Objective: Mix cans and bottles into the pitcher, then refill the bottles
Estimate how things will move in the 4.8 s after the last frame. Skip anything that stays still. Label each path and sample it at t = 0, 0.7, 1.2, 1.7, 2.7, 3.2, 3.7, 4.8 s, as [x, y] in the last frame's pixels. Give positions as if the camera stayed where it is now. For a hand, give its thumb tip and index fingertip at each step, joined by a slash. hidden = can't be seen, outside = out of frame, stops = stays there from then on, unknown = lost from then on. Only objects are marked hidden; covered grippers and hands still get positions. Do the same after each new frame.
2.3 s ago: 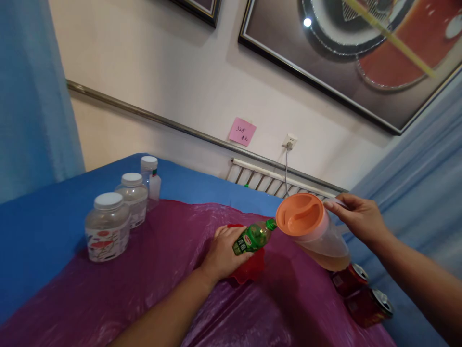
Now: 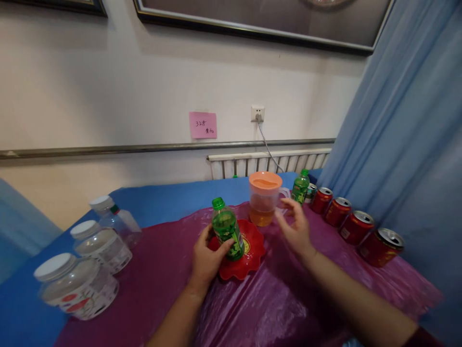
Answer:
green tea bottle: [227, 231] [254, 226] [325, 204] [308, 197] [308, 203] stops
clear bottle with red fruit label: [79, 288] [79, 288] [79, 288] [79, 288] [79, 288] [79, 288] [76, 296] [196, 227]
white bottle cap: [54, 267] [54, 267] [54, 267] [54, 267] [54, 267] [54, 267] [52, 276] [205, 212]
left hand: [231, 238]/[218, 223] [222, 234]/[217, 220] [222, 232]/[217, 220] [222, 232]/[217, 222] [200, 232]/[194, 221] [81, 310]/outside [104, 284]/[60, 293] [200, 232]/[186, 217]
right hand: [274, 213]/[279, 202] [248, 243]/[254, 226] [311, 212]/[326, 207] [299, 205]/[310, 201] outside outside [279, 294]/[271, 292] [223, 241]/[220, 224]

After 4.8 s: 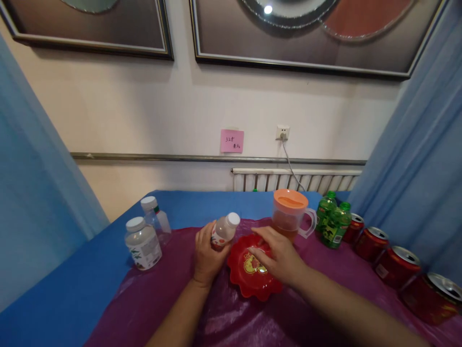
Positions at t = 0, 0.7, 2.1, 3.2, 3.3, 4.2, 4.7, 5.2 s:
clear bottle with red fruit label: [223, 232] [233, 243] [178, 235] [217, 212] [230, 214] [248, 231] [240, 234] [246, 235]
white bottle cap: [233, 220] [248, 231] hidden [208, 244] stops
left hand: [227, 238]/[216, 222] [232, 254]/[234, 234] [186, 234]/[177, 234] [229, 210]/[214, 210] [238, 209]/[226, 211] [254, 240]/[241, 220] [241, 238]/[231, 228] [251, 242]/[237, 231]
right hand: [252, 250]/[249, 233] [248, 238]/[241, 229] unknown

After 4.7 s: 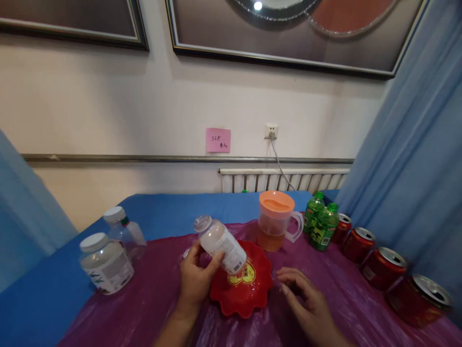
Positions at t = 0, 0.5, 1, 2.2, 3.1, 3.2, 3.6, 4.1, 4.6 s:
clear pitcher with orange lid: [274, 221] [274, 221] [274, 221] [294, 223] [300, 248] [299, 249] [298, 251] [301, 251] [301, 245]
clear bottle with red fruit label: [221, 246] [229, 246] [229, 248] [235, 251] [240, 261] stops
left hand: [221, 252]/[211, 239] [232, 255]/[218, 242] [230, 252]/[215, 237] [235, 262]/[227, 239] [242, 276]/[236, 245] [242, 277]/[237, 246] [243, 280]/[238, 246] [241, 280]/[236, 251] [240, 279]/[237, 251]
right hand: [283, 285]/[278, 282] [328, 261]/[330, 258] [326, 256]/[327, 254] [319, 200]/[325, 214] [305, 213]/[320, 227] [304, 214]/[319, 227] [296, 215]/[318, 226] [297, 217]/[319, 225] [296, 212]/[319, 219]

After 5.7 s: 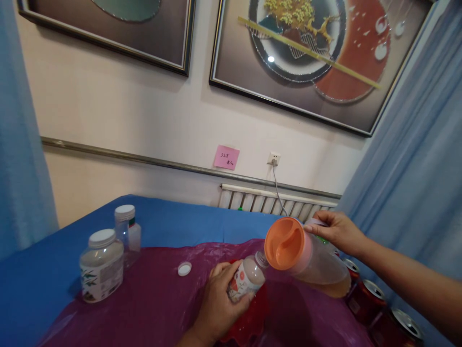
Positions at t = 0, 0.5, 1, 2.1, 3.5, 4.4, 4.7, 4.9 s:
clear pitcher with orange lid: [305, 256] [305, 256] [308, 255] [308, 257] [307, 256] [286, 241] [277, 237] [278, 237]
clear bottle with red fruit label: [247, 278] [245, 277] [248, 275] [248, 278] [248, 276] [243, 270] stops
left hand: [246, 294]/[245, 263] [244, 294]/[243, 263] [245, 294]/[244, 263] [247, 294]/[246, 262] [247, 291]/[246, 261] [242, 279]/[234, 254] [239, 276]/[227, 252] [241, 276]/[229, 252]
right hand: [303, 227]/[319, 234] [302, 225]/[318, 233] [303, 225]/[319, 233] [303, 225]/[321, 233] [304, 224]/[320, 231] [302, 217]/[308, 232] [292, 223]/[293, 239] [295, 226]/[293, 240]

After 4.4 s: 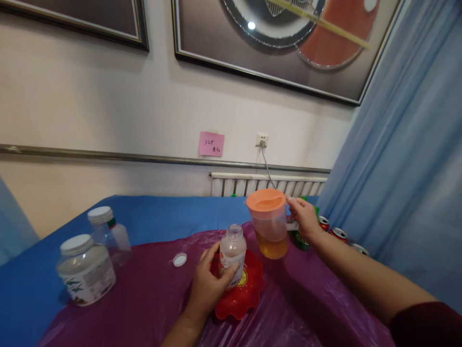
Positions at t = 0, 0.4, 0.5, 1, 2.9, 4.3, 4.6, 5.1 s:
clear bottle with red fruit label: [232, 255] [230, 253] [231, 254] [232, 252] [231, 259] [242, 271] [244, 268] [242, 264]
white bottle cap: [180, 259] [180, 259] [180, 259] [180, 259] [246, 238] [254, 241] [255, 245] [250, 240]
left hand: [232, 263]/[223, 242] [230, 261]/[217, 240] [231, 261]/[219, 240] [233, 255]/[221, 241] [231, 268]/[218, 247] [244, 279]/[240, 251] [244, 280]/[242, 251] [242, 275]/[236, 248]
right hand: [287, 197]/[294, 211] [279, 204]/[281, 219] [282, 206]/[282, 220] [290, 220]/[293, 220] [245, 244]/[247, 229] [260, 244]/[257, 234] [266, 242]/[262, 222] [251, 249]/[259, 226]

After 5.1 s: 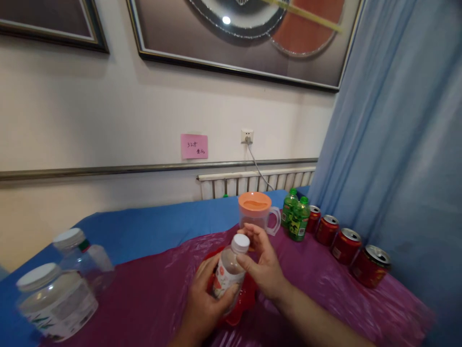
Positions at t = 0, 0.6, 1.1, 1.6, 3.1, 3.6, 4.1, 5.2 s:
clear bottle with red fruit label: [230, 272] [238, 273] [311, 238] [320, 233] [322, 242] stops
white bottle cap: [240, 243] [245, 243] [319, 218] [324, 215] [328, 224] stops
clear bottle with green leaf label: [58, 304] [58, 304] [58, 304] [58, 304] [58, 304] [52, 331] [195, 259] [197, 267]
left hand: [233, 283]/[225, 255] [237, 282]/[224, 251] [225, 268]/[216, 248] [229, 268]/[221, 249] [77, 307]/outside [93, 288]/[60, 303] [202, 254]/[186, 236] [202, 275]/[204, 245]
right hand: [236, 256]/[245, 229] [232, 284]/[239, 248] [305, 234]/[315, 221] [311, 229]/[329, 219] outside unknown

